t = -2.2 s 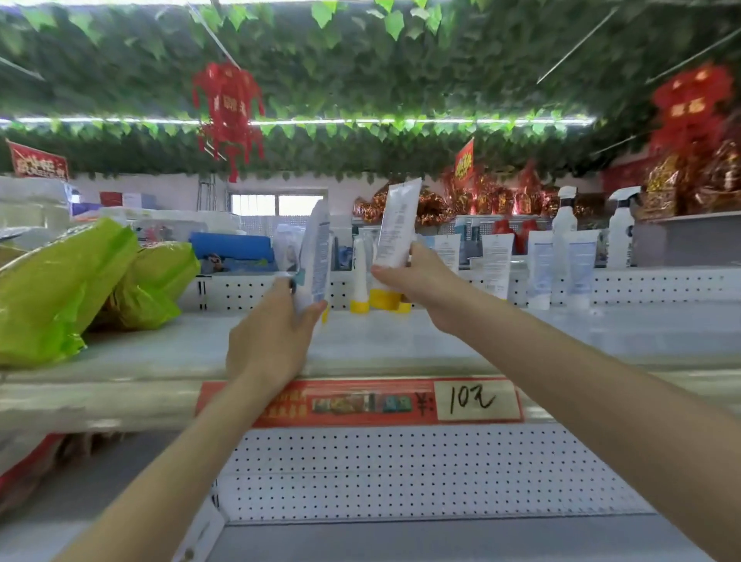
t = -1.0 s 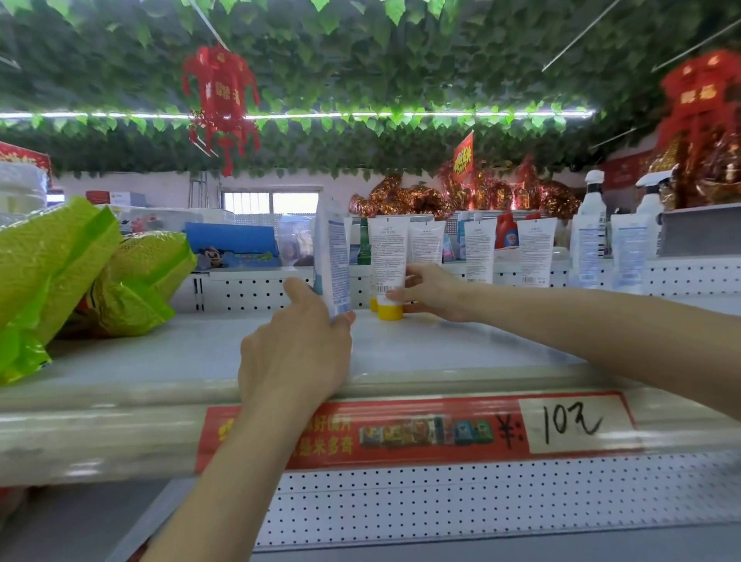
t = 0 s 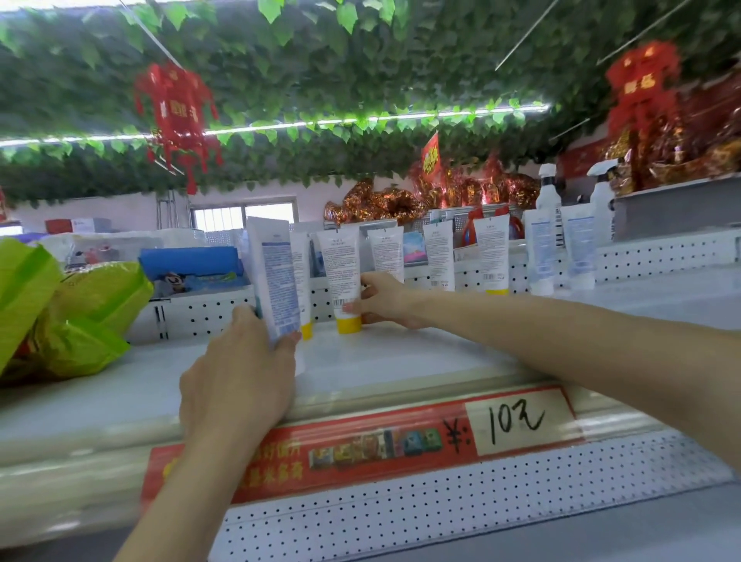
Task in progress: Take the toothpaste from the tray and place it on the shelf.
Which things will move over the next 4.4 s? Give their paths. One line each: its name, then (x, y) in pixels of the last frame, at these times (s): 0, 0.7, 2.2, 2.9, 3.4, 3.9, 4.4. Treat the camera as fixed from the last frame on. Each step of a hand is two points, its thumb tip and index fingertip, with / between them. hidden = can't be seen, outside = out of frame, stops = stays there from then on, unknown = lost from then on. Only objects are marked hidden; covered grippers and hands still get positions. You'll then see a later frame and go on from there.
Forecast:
blue and white toothpaste tube: (276, 284) (278, 289) outside (700, 232) (681, 233) (697, 226) (697, 226)
left hand: (288, 319)/(264, 327) (291, 321)/(272, 318) outside/(689, 284) outside/(731, 314) (737, 277)/(724, 313) (730, 275)/(706, 317) outside/(695, 271)
right hand: (344, 310)/(342, 296) (364, 281)/(379, 280) outside (638, 254)/(621, 243) (626, 255)/(608, 244) (638, 247)/(627, 252) outside/(718, 252)

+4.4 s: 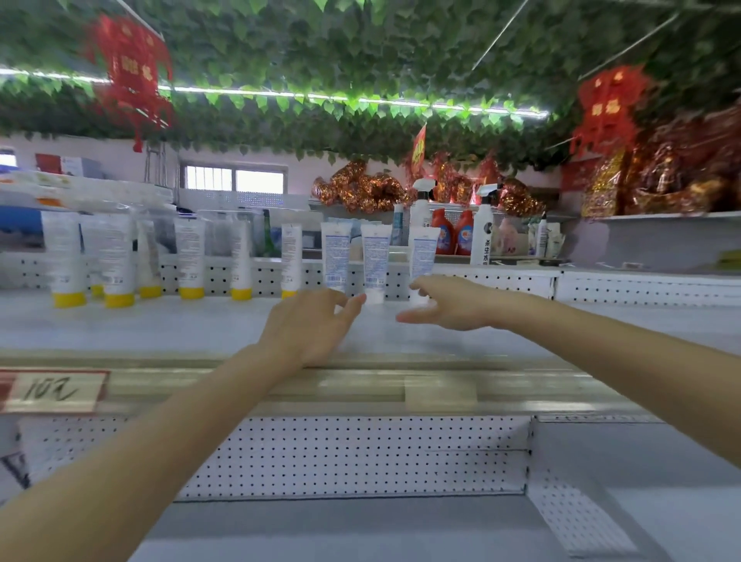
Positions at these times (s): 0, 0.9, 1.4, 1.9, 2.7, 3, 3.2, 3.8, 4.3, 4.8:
left hand: (364, 288)/(355, 299) outside outside outside outside outside outside outside outside outside
right hand: (394, 316)/(408, 286) outside outside outside outside outside outside outside outside outside

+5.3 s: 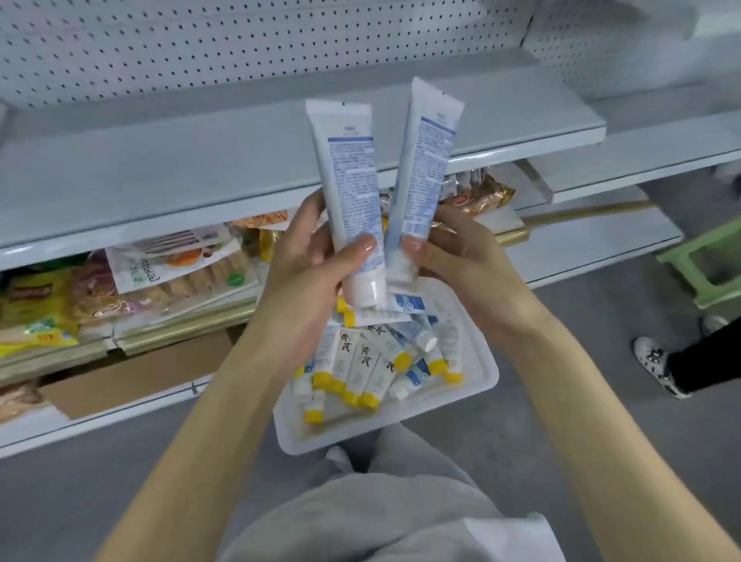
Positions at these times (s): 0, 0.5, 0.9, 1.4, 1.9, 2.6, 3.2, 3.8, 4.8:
blue and white toothpaste tube: (351, 203) outside hidden outside outside outside outside outside outside
blue and white toothpaste tube: (420, 180) outside hidden outside outside outside stops
left hand: (375, 243)/(362, 189) outside unknown
right hand: (402, 242)/(399, 219) outside outside outside outside outside outside outside outside

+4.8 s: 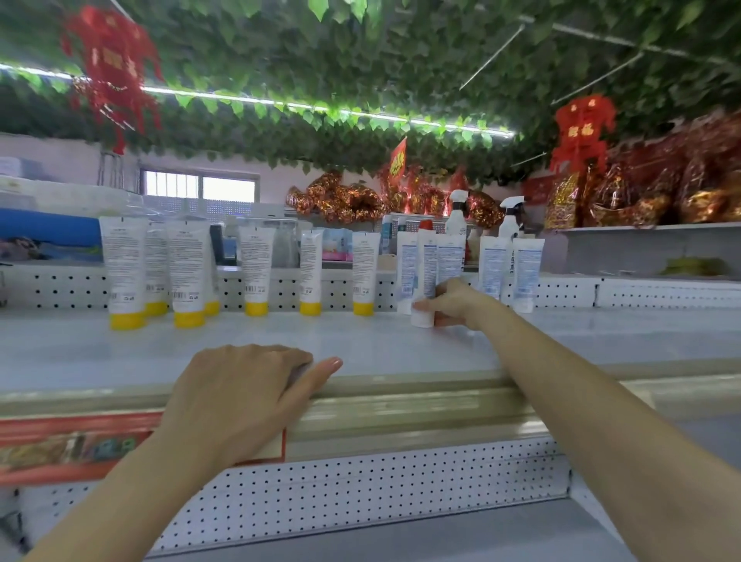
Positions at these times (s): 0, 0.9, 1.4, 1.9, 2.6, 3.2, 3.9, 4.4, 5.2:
left hand: (322, 373)/(313, 368) (327, 364)/(321, 355) (289, 383)/(287, 339) outside outside unknown
right hand: (413, 309)/(423, 304) (423, 312)/(448, 310) (385, 375)/(374, 322) outside outside outside unknown

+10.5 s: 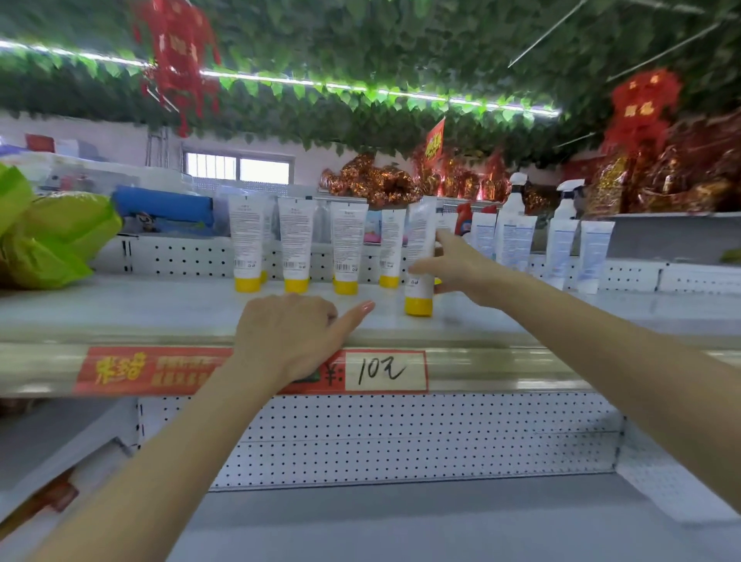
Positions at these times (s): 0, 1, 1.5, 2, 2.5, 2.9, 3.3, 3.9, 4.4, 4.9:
white toothpaste tube with yellow cap: (420, 256) (399, 249) (400, 249) (395, 252) (395, 252) (395, 252) hidden hidden hidden hidden
left hand: (369, 302)/(322, 337) (371, 302)/(336, 320) (367, 298)/(329, 326) (365, 299)/(341, 312) (409, 451)/(378, 404) outside outside outside outside outside
right hand: (408, 269)/(412, 244) (391, 267)/(389, 256) (392, 274)/(389, 268) (410, 280)/(436, 276) (475, 472)/(444, 356) outside outside outside outside outside

